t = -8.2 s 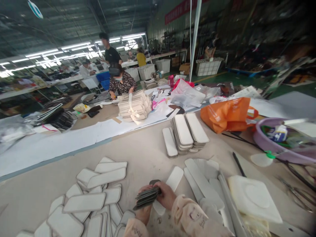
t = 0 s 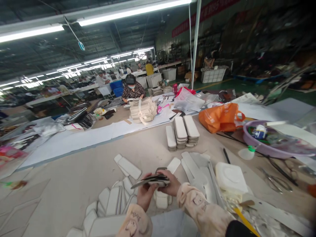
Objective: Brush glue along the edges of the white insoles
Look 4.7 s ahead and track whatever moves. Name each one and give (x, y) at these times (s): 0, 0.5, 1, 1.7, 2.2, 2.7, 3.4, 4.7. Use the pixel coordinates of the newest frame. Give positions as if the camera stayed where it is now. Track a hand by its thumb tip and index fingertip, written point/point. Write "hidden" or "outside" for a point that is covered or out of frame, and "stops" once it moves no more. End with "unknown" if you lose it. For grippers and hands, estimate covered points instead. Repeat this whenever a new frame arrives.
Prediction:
large bunch of white insoles: (152, 180) (158, 182) (156, 193) (158, 190) (159, 211) (149, 205) (135, 200) (121, 224)
left hand: (156, 185)/(151, 176) (135, 169)/(136, 164) (158, 198)/(160, 186) (156, 207)/(161, 195) (161, 216)/(162, 207) (151, 202)/(150, 199) (133, 197)/(133, 192) outside/(120, 228)

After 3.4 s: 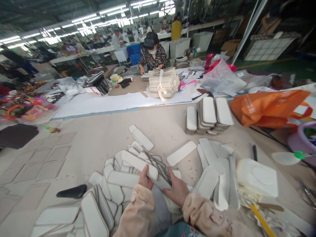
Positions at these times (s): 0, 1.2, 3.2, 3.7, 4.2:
large bunch of white insoles: (148, 169) (134, 183) (162, 160) (185, 160) (161, 184)
left hand: (147, 166)/(146, 161) (136, 194)/(134, 186) (155, 170)/(160, 167) unknown
right hand: (166, 191)/(168, 169) (172, 179)/(170, 172) (194, 120)/(183, 116) (203, 139)/(188, 135) (180, 220)/(184, 162)

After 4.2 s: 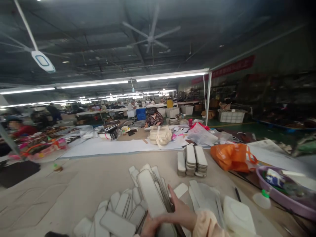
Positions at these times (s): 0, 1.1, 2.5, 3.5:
large bunch of white insoles: (154, 194) outside (159, 236) (162, 232)
left hand: (162, 216)/(163, 202) outside (141, 225)/(145, 228) (144, 227)/(147, 233)
right hand: (165, 214)/(170, 183) outside outside/(163, 233) (179, 234)/(173, 219)

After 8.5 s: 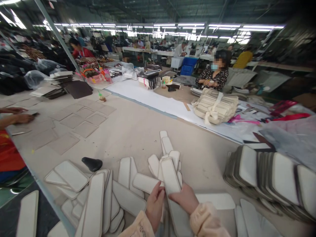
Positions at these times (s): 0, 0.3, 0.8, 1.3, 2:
bunch of white insoles: (171, 184) (184, 192) (186, 196) (198, 197) (195, 198)
left hand: (164, 190)/(162, 182) (181, 205)/(184, 203) (182, 210)/(182, 209) (182, 212)/(179, 211) (194, 210)/(190, 206)
right hand: (172, 195)/(171, 186) (200, 227)/(195, 203) (195, 228)/(196, 196) (210, 228)/(206, 200) (203, 222)/(209, 207)

